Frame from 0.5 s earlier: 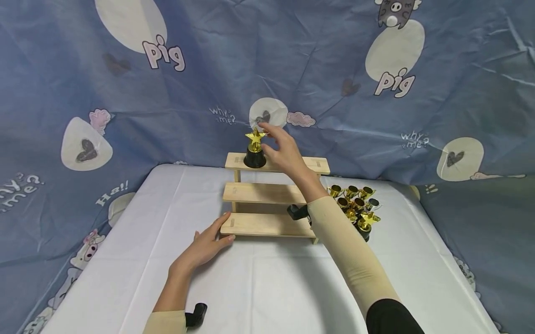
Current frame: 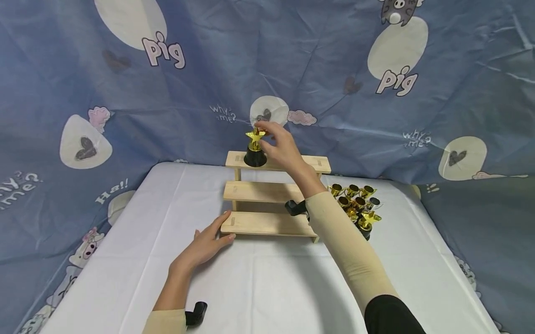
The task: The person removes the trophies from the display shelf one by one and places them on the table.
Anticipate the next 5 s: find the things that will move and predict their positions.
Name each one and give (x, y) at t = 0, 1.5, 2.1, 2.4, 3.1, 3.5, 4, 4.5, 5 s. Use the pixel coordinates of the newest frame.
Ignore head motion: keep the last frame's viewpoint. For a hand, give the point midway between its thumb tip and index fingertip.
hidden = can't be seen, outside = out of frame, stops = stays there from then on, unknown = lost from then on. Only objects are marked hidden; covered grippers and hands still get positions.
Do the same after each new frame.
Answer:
gold star trophy with black base: (255, 149) (265, 159) (275, 163) (280, 169) (296, 175) (306, 177) (321, 179) (331, 182) (342, 186)
right hand: (252, 133) (261, 141) (272, 146) (277, 150) (293, 157) (304, 159) (321, 160) (332, 163) (344, 166)

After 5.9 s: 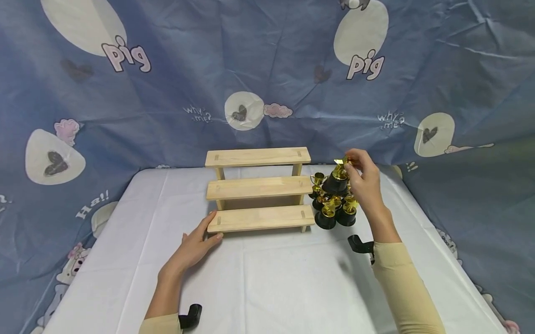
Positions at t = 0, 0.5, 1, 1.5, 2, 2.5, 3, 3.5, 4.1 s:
gold star trophy with black base: (338, 177) (347, 179) (359, 180) (369, 182) (377, 185) (380, 192) (373, 203) (369, 208) (368, 208)
right hand: (340, 158) (350, 160) (362, 162) (375, 164) (382, 168) (385, 175) (376, 187) (371, 194) (371, 195)

